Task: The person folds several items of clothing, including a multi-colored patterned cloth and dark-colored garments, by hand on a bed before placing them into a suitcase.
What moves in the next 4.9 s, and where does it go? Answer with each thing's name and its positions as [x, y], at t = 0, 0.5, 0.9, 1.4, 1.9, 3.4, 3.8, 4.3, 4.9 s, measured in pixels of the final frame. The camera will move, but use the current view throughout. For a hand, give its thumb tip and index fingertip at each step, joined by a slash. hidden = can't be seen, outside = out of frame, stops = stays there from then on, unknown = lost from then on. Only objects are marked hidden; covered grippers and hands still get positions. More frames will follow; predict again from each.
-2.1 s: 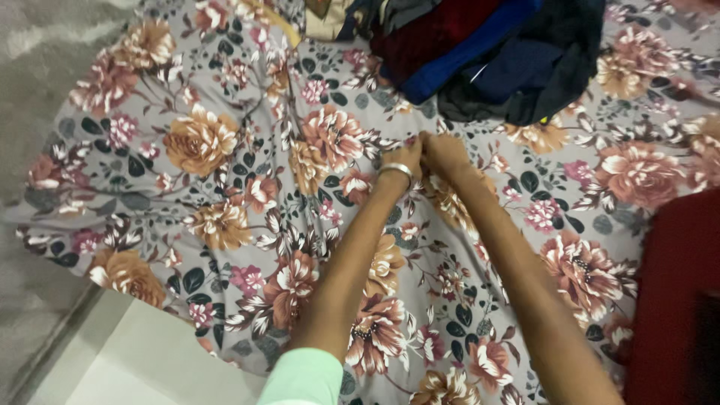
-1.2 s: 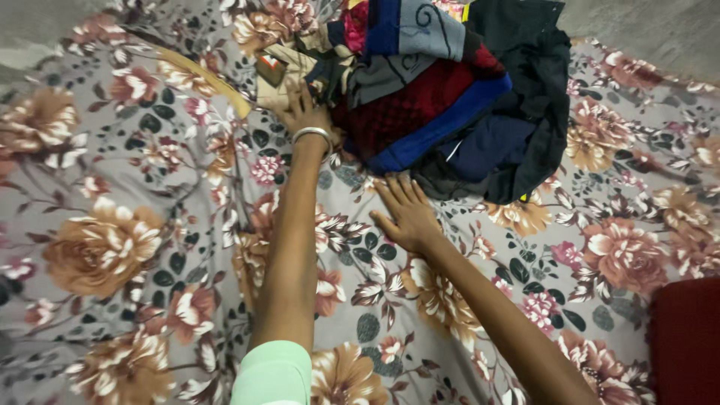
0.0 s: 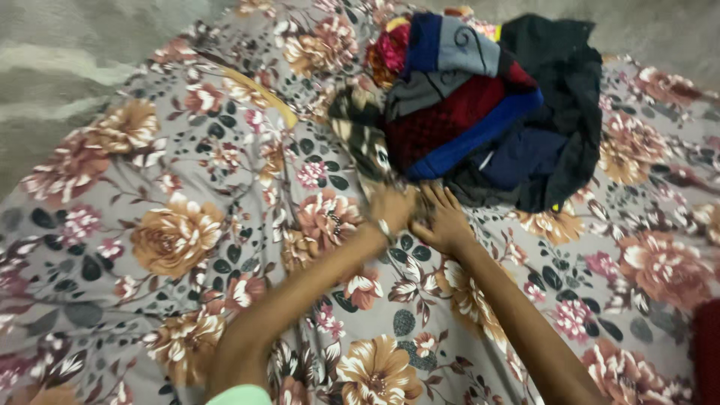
beige and navy square-patterned cloth: [363, 141] [372, 195] [371, 263] [346, 400] outside outside outside outside outside
left hand: [406, 199]/[403, 191] [427, 255]/[413, 218] [420, 284]/[412, 258] [410, 340]/[408, 315] [410, 381]/[409, 363] [308, 323]/[333, 314] [322, 340]/[318, 327] [305, 326]/[307, 329] [338, 375]/[311, 323]
right hand: [411, 224]/[419, 188] [418, 218]/[416, 194] [429, 277]/[444, 244] [433, 359]/[445, 324] [487, 395]/[458, 361] outside [415, 376]/[447, 344] [465, 356]/[480, 350] outside

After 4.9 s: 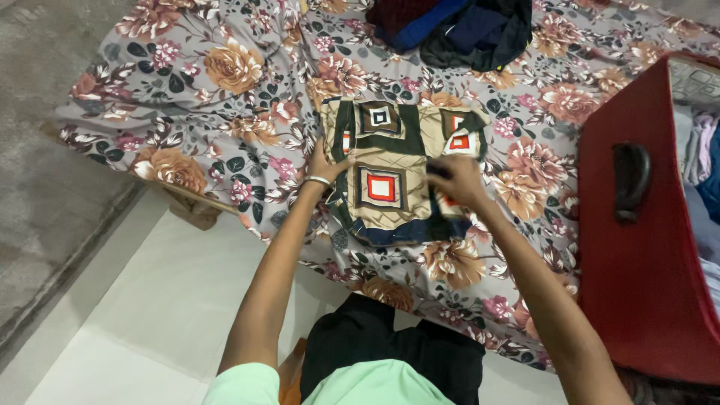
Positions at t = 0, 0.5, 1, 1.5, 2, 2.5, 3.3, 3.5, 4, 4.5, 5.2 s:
beige and navy square-patterned cloth: [403, 169] [424, 170] [424, 170] [424, 165] [469, 201] [438, 195] [394, 206] [384, 204] [399, 172] [369, 233] [439, 151]
left hand: [353, 160]/[331, 134] [351, 164]/[329, 134] [350, 161]/[306, 131] [344, 155]/[311, 128] [428, 210]/[422, 195] [373, 147]/[369, 152] [371, 151]/[374, 119] [374, 128]/[385, 112] [368, 60]/[364, 64] [405, 149]/[404, 149] [407, 106]/[411, 106]
right hand: [430, 177]/[435, 161] [534, 181]/[534, 173] [457, 184]/[460, 168] [487, 169]/[487, 152] [434, 178]/[412, 148] [432, 204]/[435, 201] [475, 156]/[480, 153] [421, 182]/[432, 154] [445, 127]/[447, 123] [402, 312]/[399, 322] [542, 111]/[540, 103]

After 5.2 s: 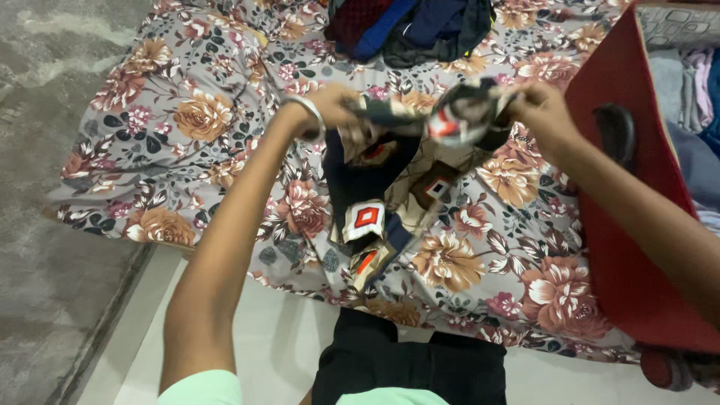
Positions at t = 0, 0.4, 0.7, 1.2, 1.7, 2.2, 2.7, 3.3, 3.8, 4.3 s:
beige and navy square-patterned cloth: [405, 163] [388, 193] [383, 116] [378, 112] [387, 114] [397, 131] [405, 159] [408, 172] [398, 172] [394, 186]
left hand: [361, 126]/[367, 124] [349, 118]/[358, 109] [393, 67]/[376, 19] [389, 133]/[378, 121] [392, 206]/[389, 162] [356, 194]/[359, 182] [341, 210]/[341, 203] [317, 231]/[327, 206] [302, 241]/[306, 212] [296, 265]/[291, 246]
right hand: [503, 102]/[499, 94] [487, 165]/[476, 151] [477, 76]/[506, 51] [387, 156]/[396, 157] [437, 148]/[443, 151] [485, 201]/[489, 204] [499, 252]/[505, 252] [478, 248]/[494, 246] [473, 227]/[477, 234] [477, 215]/[495, 203]

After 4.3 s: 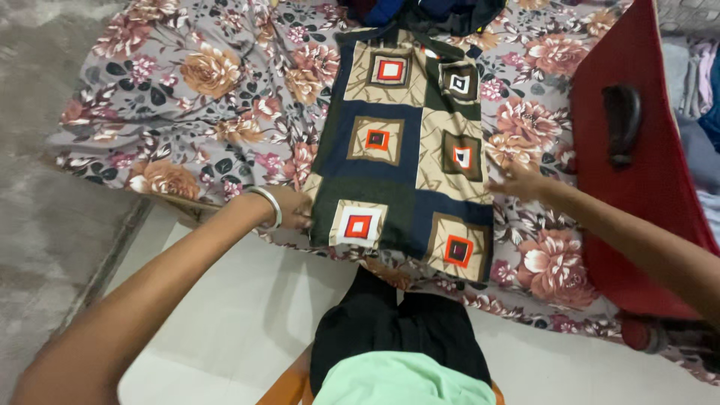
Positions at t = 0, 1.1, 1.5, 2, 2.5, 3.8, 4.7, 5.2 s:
beige and navy square-patterned cloth: [407, 152] [415, 161] [412, 163] [416, 158] [412, 153] [406, 179] [404, 182] [401, 190]
left hand: [306, 225]/[300, 208] [389, 80]/[384, 75] [359, 40]/[336, 36] [352, 43]/[346, 38] [354, 45]/[349, 37] [318, 133]/[325, 127] [293, 217]/[300, 206] [288, 162]/[286, 164]
right hand: [486, 187]/[503, 176] [443, 84]/[463, 79] [470, 66]/[490, 58] [492, 42]/[505, 49] [503, 35]/[507, 29] [519, 176]/[521, 170] [513, 254]/[507, 244] [492, 158]/[496, 169]

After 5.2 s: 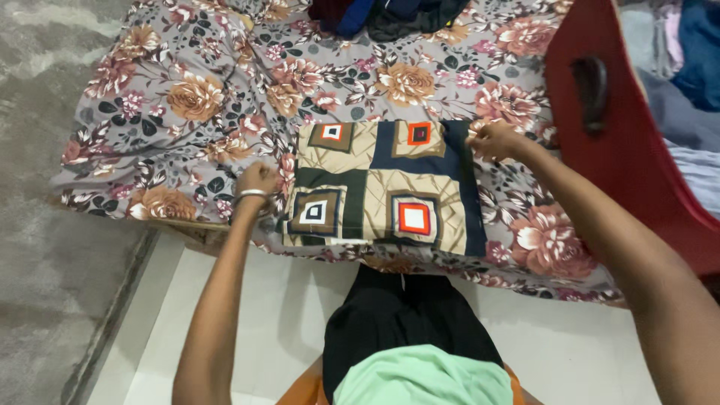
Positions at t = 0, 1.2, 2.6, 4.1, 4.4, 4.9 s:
beige and navy square-patterned cloth: [385, 185] [400, 155] [404, 126] [405, 146] [405, 143] [407, 152]
left hand: [272, 171]/[271, 173] [318, 93]/[316, 90] [322, 75]/[321, 64] [352, 177]/[334, 170] [388, 120]/[384, 120] [388, 145]/[370, 125]
right hand: [467, 142]/[475, 151] [481, 67]/[484, 64] [478, 55]/[471, 45] [501, 176]/[499, 151] [421, 117]/[430, 106] [429, 130]/[439, 104]

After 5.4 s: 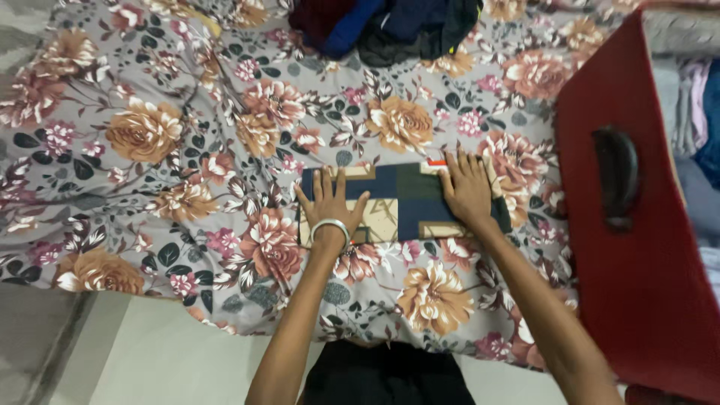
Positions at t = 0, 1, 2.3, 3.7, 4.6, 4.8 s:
left hand: [366, 195]/[338, 167] [367, 196]/[340, 168] [365, 199]/[340, 171] [333, 196]/[320, 184] [337, 196]/[298, 178] [336, 198]/[297, 181]
right hand: [442, 173]/[450, 153] [445, 176]/[453, 155] [445, 178]/[451, 158] [446, 187]/[453, 170] [444, 164]/[467, 123] [428, 132]/[426, 111]

